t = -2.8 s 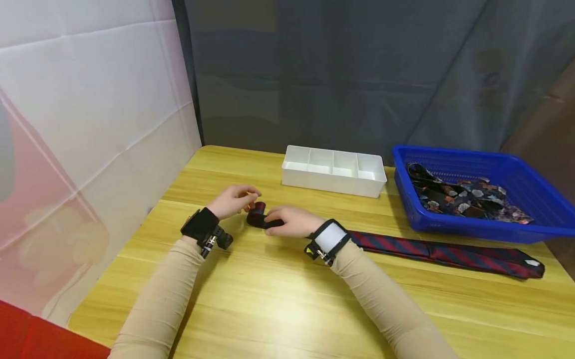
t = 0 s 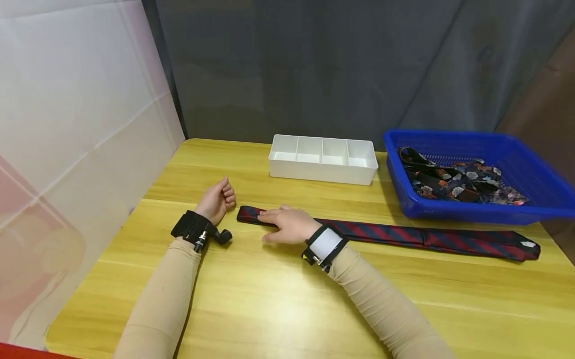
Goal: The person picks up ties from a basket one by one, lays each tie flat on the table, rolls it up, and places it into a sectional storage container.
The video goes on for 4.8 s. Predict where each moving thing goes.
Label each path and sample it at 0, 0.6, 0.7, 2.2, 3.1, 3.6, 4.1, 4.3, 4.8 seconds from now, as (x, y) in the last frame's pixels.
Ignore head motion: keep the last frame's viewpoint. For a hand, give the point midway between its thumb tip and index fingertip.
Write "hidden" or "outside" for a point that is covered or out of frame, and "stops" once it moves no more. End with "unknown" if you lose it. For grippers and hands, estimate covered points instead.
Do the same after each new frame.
red and navy striped tie: (382, 233) (380, 232) (380, 233) (385, 234) (395, 237) stops
left hand: (232, 185) (234, 185) (233, 185) (266, 200) (291, 204) (280, 218) (277, 221) (275, 217) (286, 204)
right hand: (265, 229) (265, 228) (265, 228) (269, 229) (292, 230) (296, 230) stops

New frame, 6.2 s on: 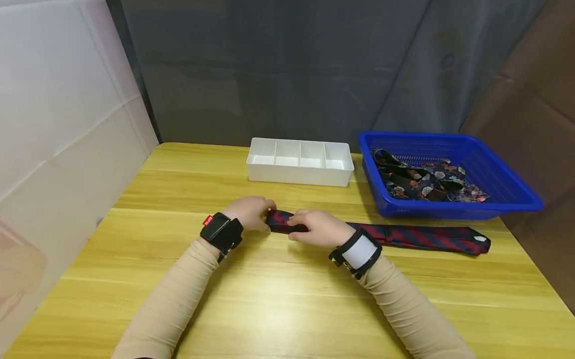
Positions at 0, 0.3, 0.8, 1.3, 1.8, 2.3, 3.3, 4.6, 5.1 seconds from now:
left hand: (279, 222) (279, 223) (280, 223) (282, 224) (282, 222) (282, 220) (285, 209) (275, 220) (275, 221)
right hand: (294, 230) (294, 230) (296, 229) (238, 261) (239, 261) (244, 261) (240, 259) (261, 236) (284, 224)

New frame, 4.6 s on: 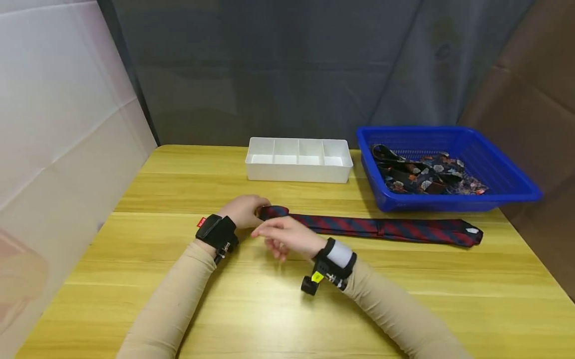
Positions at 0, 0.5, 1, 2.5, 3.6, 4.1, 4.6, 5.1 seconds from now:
red and navy striped tie: (368, 228) (372, 229) (372, 229) (394, 230) (382, 227) (372, 225) (358, 223) (309, 219)
left hand: (276, 219) (275, 220) (272, 221) (295, 205) (285, 218) (280, 217) (291, 206) (308, 217)
right hand: (261, 235) (285, 222) (286, 225) (305, 217) (305, 223) (300, 226) (296, 229) (322, 219)

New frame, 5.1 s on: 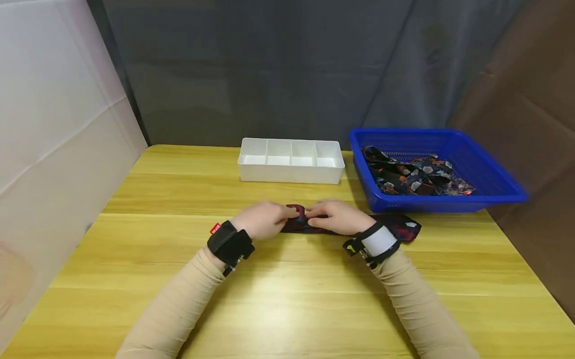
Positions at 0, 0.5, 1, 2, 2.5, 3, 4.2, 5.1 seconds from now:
red and navy striped tie: (302, 219) (354, 225) (356, 226) (322, 224) (333, 225) (342, 225) (359, 224) (339, 225)
left hand: (301, 217) (306, 226) (305, 228) (303, 231) (304, 231) (304, 232) (302, 232) (269, 218)
right hand: (314, 220) (402, 227) (407, 228) (334, 239) (346, 236) (377, 232) (310, 238) (290, 237)

